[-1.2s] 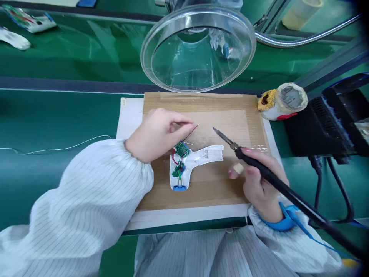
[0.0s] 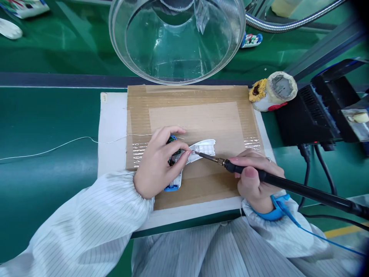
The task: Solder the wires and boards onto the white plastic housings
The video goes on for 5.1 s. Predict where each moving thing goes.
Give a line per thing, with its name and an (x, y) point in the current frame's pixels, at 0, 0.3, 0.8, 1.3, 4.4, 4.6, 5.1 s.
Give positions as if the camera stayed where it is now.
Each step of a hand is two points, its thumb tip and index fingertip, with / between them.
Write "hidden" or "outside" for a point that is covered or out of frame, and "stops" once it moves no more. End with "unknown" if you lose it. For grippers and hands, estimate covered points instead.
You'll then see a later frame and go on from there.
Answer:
black soldering iron: (262, 176) (269, 170) (227, 153) (227, 159) hidden (218, 160) (283, 159)
white plastic housing with circuit board: hidden hidden hidden hidden (65, 103) (67, 104) (153, 199)
left hand: (187, 150)/(189, 154) (187, 150)/(189, 155) (186, 151)/(189, 154) (188, 149)/(189, 155) (66, 122)/(72, 109) (63, 107)/(79, 101) unknown
right hand: (241, 167)/(227, 161) (256, 165)/(237, 155) (211, 155)/(207, 140) (211, 158)/(206, 144) unknown

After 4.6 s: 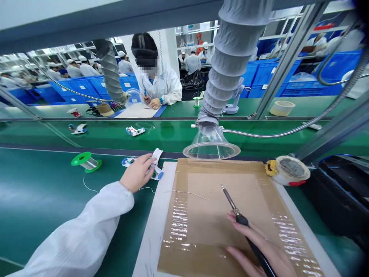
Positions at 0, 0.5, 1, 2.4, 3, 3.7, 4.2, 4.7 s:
black soldering iron: (243, 223) (302, 234) (260, 227) (292, 255) (290, 248) (258, 221) (254, 223) (294, 258)
white plastic housing with circuit board: (155, 165) (205, 225) (217, 229) (219, 220) stops
thin silver solder wire: (150, 189) (150, 189) (150, 189) (160, 184) (161, 184) (166, 183) stops
left hand: (153, 167)/(158, 164) (182, 196)/(198, 206) (210, 192)/(208, 202) (218, 210)/(219, 214) (219, 207)/(220, 211) (226, 199)/(223, 204) (221, 211)/(222, 218) (223, 214)/(225, 218)
right hand: (235, 241)/(230, 221) (270, 238)/(282, 218) (245, 237)/(242, 212) (270, 240)/(257, 235) (269, 232)/(257, 227) (245, 220)/(241, 204) (242, 220)/(234, 203) (280, 245)/(264, 236)

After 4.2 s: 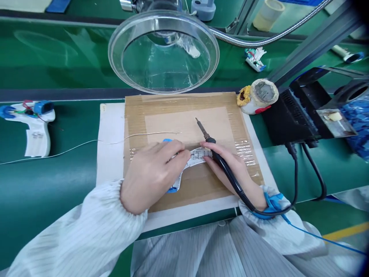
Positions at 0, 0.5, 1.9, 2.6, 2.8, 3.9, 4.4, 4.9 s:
black soldering iron: (218, 157) (255, 180) (221, 161) (254, 177) (254, 177) (221, 161) (214, 156) (237, 154)
white plastic housing with circuit board: (184, 162) (185, 163) (184, 168) (184, 167) (184, 167) (59, 117) outside outside
white plastic housing with circuit board: hidden hidden hidden hidden hidden (27, 10) (13, 61) hidden
left hand: (185, 156)/(186, 161) (187, 157)/(189, 160) (186, 160)/(188, 164) (186, 158)/(189, 163) (187, 158)/(189, 163) (67, 93)/(72, 109) unknown
right hand: (206, 157)/(199, 144) (243, 172)/(228, 168) (207, 163)/(204, 150) (240, 170)/(224, 169) (242, 170)/(227, 168) (200, 176)/(206, 156) (202, 170)/(202, 156) (213, 162)/(227, 143)

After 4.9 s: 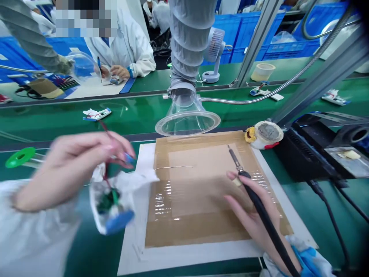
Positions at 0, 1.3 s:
black soldering iron: (249, 189) (266, 210)
white plastic housing with circuit board: (118, 196) (197, 194)
thin silver solder wire: (164, 168) (134, 176)
left hand: (122, 144)/(119, 161) (192, 186)/(196, 188)
right hand: (228, 195)/(237, 178) (254, 202)/(241, 201)

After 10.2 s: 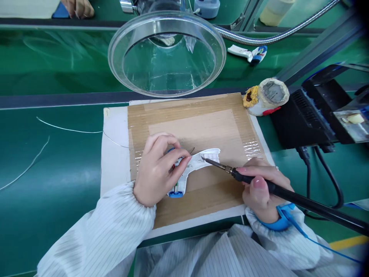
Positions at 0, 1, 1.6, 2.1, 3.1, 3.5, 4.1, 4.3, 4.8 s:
black soldering iron: (265, 185) (273, 172) (226, 159) (224, 160) (258, 178) (261, 172) (227, 162) (226, 167) (255, 179)
thin silver solder wire: (78, 130) (91, 92) (95, 96) stops
left hand: (186, 153)/(189, 156) (177, 137)/(187, 133) (190, 156)/(197, 161) (186, 159)/(189, 162) (189, 156)/(191, 160) (188, 156)/(191, 160) (188, 160)/(190, 165) (187, 164)/(190, 168) (188, 161)/(191, 165)
right hand: (248, 173)/(232, 173) (265, 172)/(247, 154) (212, 161)/(206, 148) (212, 162)/(205, 150) (240, 170)/(227, 166) (246, 168)/(235, 156) (212, 166)/(209, 153) (213, 169)/(210, 157) (233, 174)/(227, 161)

